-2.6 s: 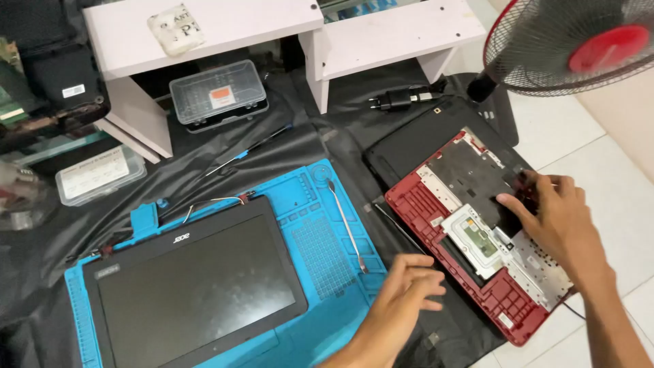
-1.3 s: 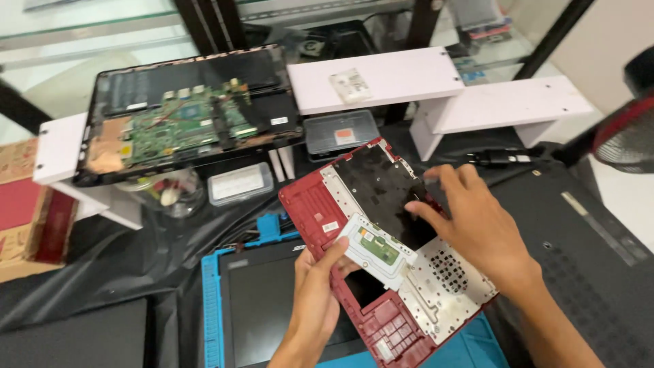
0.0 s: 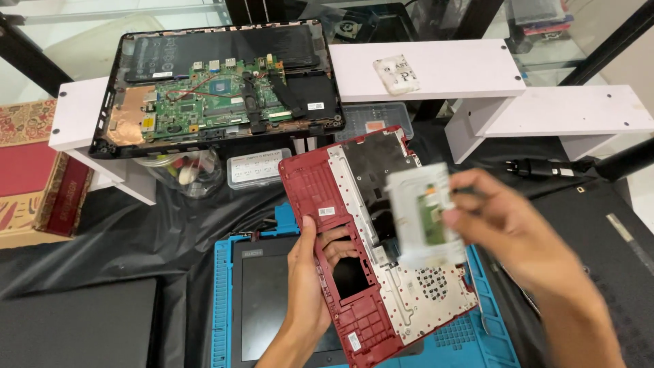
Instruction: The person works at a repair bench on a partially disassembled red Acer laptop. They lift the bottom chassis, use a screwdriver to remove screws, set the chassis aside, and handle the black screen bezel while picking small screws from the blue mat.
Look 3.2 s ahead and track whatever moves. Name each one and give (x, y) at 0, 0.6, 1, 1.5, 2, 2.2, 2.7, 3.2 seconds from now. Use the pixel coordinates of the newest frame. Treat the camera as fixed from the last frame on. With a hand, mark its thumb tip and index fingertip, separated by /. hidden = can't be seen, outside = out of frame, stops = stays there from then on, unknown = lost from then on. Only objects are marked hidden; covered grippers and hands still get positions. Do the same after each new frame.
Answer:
red laptop palmrest chassis: (376, 250) (369, 238) (369, 238) (385, 239) (403, 245) (403, 249) (414, 249) (415, 257)
silver touchpad with green circuit board: (425, 217) (351, 258) (350, 258) (537, 165) (362, 268) (359, 268) (358, 268) (353, 273)
left hand: (305, 219)/(344, 226) (300, 220)/(338, 213) (301, 220)/(338, 212) (299, 221)/(338, 220) (311, 221)/(343, 213) (312, 222)/(348, 216) stops
right hand: (449, 219)/(438, 197) (370, 262)/(360, 225) (370, 260)/(361, 226) (559, 168)/(558, 138) (467, 250)/(455, 238) (456, 243)/(444, 233) (446, 249)/(435, 243) (454, 254)/(442, 250)

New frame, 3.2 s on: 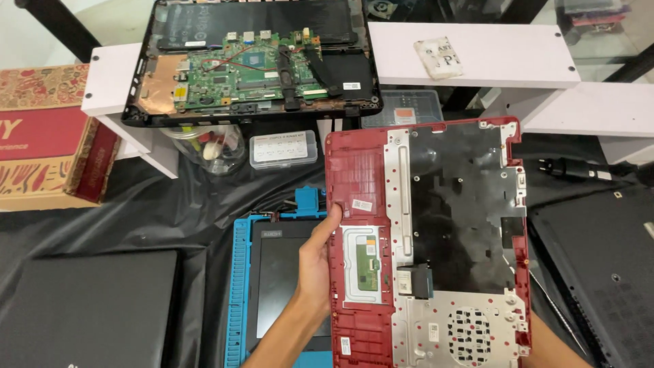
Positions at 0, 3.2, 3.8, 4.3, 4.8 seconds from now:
red laptop palmrest chassis: (429, 254) (292, 303) (275, 283) (260, 276) (257, 277)
silver touchpad with green circuit board: (363, 265) (244, 338) (233, 313) (223, 307) (221, 314)
black and blue screwdriver: hidden (417, 180) (417, 180) (415, 174) (458, 162)
left hand: (333, 209)/(365, 209) (226, 329)/(248, 322) (196, 278)/(229, 263) (183, 276)/(210, 265) (186, 279)/(208, 270)
right hand: (468, 253)/(455, 248) (507, 311)/(502, 296) (503, 256)/(504, 243) (433, 174)/(428, 166) (471, 155)/(469, 146)

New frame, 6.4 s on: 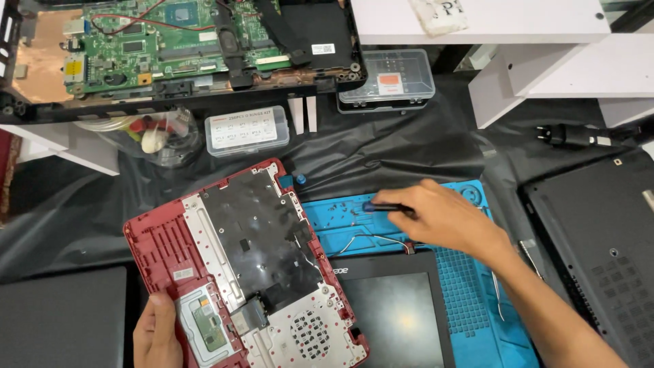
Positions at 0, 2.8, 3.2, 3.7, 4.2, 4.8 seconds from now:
red laptop palmrest chassis: (243, 281) (223, 279) (211, 276) stops
silver touchpad with green circuit board: (205, 326) (181, 337) (175, 331) (180, 325) (184, 331) (183, 332)
black and blue screwdriver: (407, 209) (498, 211) (486, 214) (421, 213) (384, 213) (388, 204)
left hand: (159, 292)/(182, 273) (114, 310)/(139, 275) (101, 312)/(141, 276) (109, 306)/(153, 281) (115, 309)/(155, 284) (112, 312)/(154, 284)
right hand: (391, 214)/(372, 198) (458, 215)/(459, 205) (453, 221)/(447, 205) (392, 215)/(390, 202) (364, 217)/(355, 203) (361, 207)/(359, 195)

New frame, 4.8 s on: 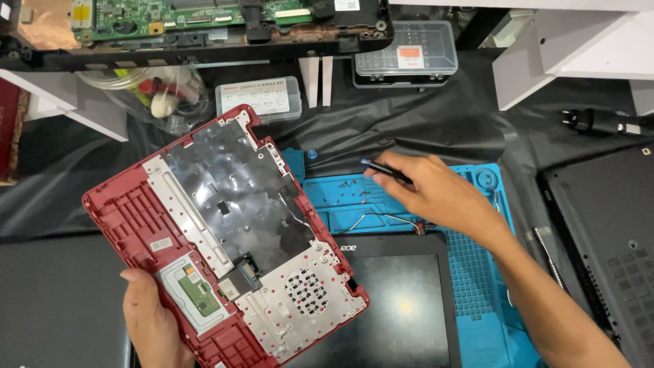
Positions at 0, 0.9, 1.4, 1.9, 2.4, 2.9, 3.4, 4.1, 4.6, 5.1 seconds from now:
red laptop palmrest chassis: (225, 245) (213, 244) (179, 234) (193, 239) (214, 240) (70, 247) (28, 247) (136, 242) (199, 252) (211, 255)
silver touchpad with green circuit board: (194, 294) (183, 292) (157, 291) (166, 286) (182, 288) hidden hidden (111, 306) (152, 306) (161, 306)
black and blue screwdriver: (404, 178) (406, 180) (437, 161) (440, 162) (476, 156) (526, 153) (491, 158) (517, 154) (400, 206) (406, 201)
left hand: (127, 269)/(167, 248) (111, 272)/(152, 246) (75, 277)/(121, 247) (89, 269)/(135, 246) (111, 267)/(150, 242) (35, 292)/(89, 255) (37, 294)/(65, 277) (63, 280)/(99, 238) (91, 269)/(130, 244) (104, 267)/(143, 245)
right hand: (376, 180)/(373, 170) (381, 185)/(380, 170) (402, 159)/(409, 160) (407, 161)/(409, 159) (439, 155)/(439, 149) (499, 143)/(489, 135) (470, 151)/(465, 144) (483, 159)/(496, 161) (390, 214)/(358, 190) (392, 208)/(360, 187)

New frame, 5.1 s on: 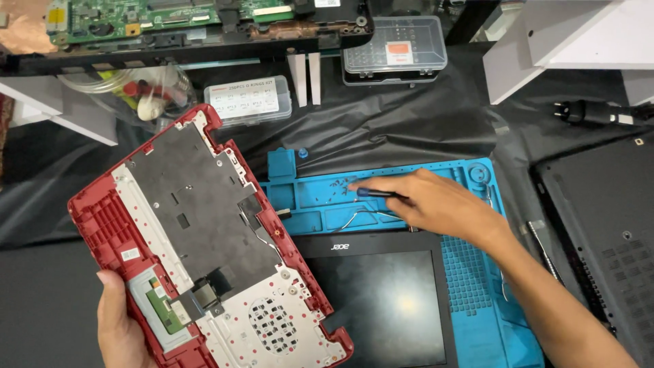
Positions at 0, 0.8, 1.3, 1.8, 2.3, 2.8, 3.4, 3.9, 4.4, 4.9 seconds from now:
red laptop palmrest chassis: (207, 256) (285, 245) (339, 236) (363, 262) (321, 258) (221, 244) (224, 254) (225, 253) (239, 252) (243, 248)
silver touchpad with green circuit board: (159, 309) (249, 286) (298, 272) (315, 286) (283, 282) (171, 278) (180, 279) (184, 280) (192, 276) (198, 273)
black and blue screwdriver: (401, 195) (574, 122) (570, 125) (427, 162) (531, 129) (456, 141) (405, 165) (449, 150) (391, 175) (400, 172)
left hand: (100, 272)/(139, 249) (208, 254)/(218, 236) (286, 235)/(257, 201) (320, 258)/(319, 238) (284, 251)/(287, 236) (164, 241)/(163, 226) (167, 241)/(173, 229) (172, 241)/(179, 230) (183, 239)/(189, 226) (192, 235)/(199, 225)
right hand: (387, 203)/(354, 183) (589, 116)/(591, 96) (588, 120)/(591, 100) (466, 136)/(456, 123) (550, 110)/(556, 91) (477, 135)/(483, 118) (419, 168)/(424, 152) (453, 148)/(461, 137) (379, 181)/(366, 164) (384, 180)/(373, 162)

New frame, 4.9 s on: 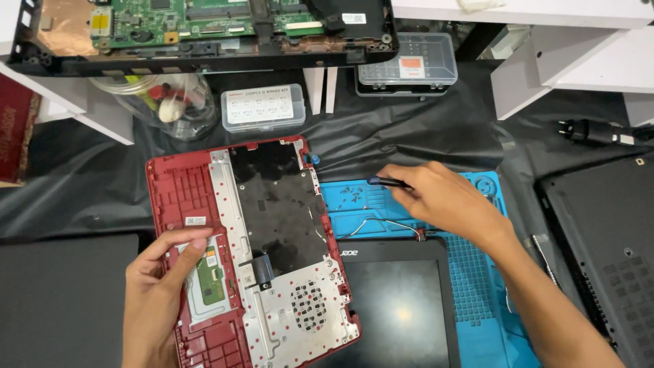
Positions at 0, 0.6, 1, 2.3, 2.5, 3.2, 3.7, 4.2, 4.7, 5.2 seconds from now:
red laptop palmrest chassis: (250, 256) (257, 260) (268, 267) (330, 278) (332, 279) (321, 284) (228, 269) (196, 272) (204, 272) (214, 270)
silver touchpad with green circuit board: (205, 280) (212, 284) (220, 286) (278, 300) (277, 302) (276, 302) (180, 289) (147, 298) (155, 298) (162, 296)
black and blue screwdriver: (407, 185) (403, 160) (420, 149) (383, 214) (387, 225) (397, 249) (459, 159) (381, 177) (351, 207) (388, 171)
left hand: (201, 242)/(208, 232) (207, 243)/(214, 234) (217, 247)/(224, 236) (291, 270)/(287, 261) (292, 270)/(289, 262) (287, 269)/(293, 256) (171, 247)/(136, 195) (127, 254)/(81, 205) (137, 254)/(102, 203) (144, 250)/(110, 199)
right hand: (391, 192)/(381, 175) (406, 160)/(413, 142) (427, 147)/(436, 127) (406, 208)/(414, 182) (404, 222)/(416, 201) (404, 247)/(454, 205) (460, 161)/(479, 126) (380, 187)/(374, 168) (353, 216)/(350, 212) (376, 191)/(365, 194)

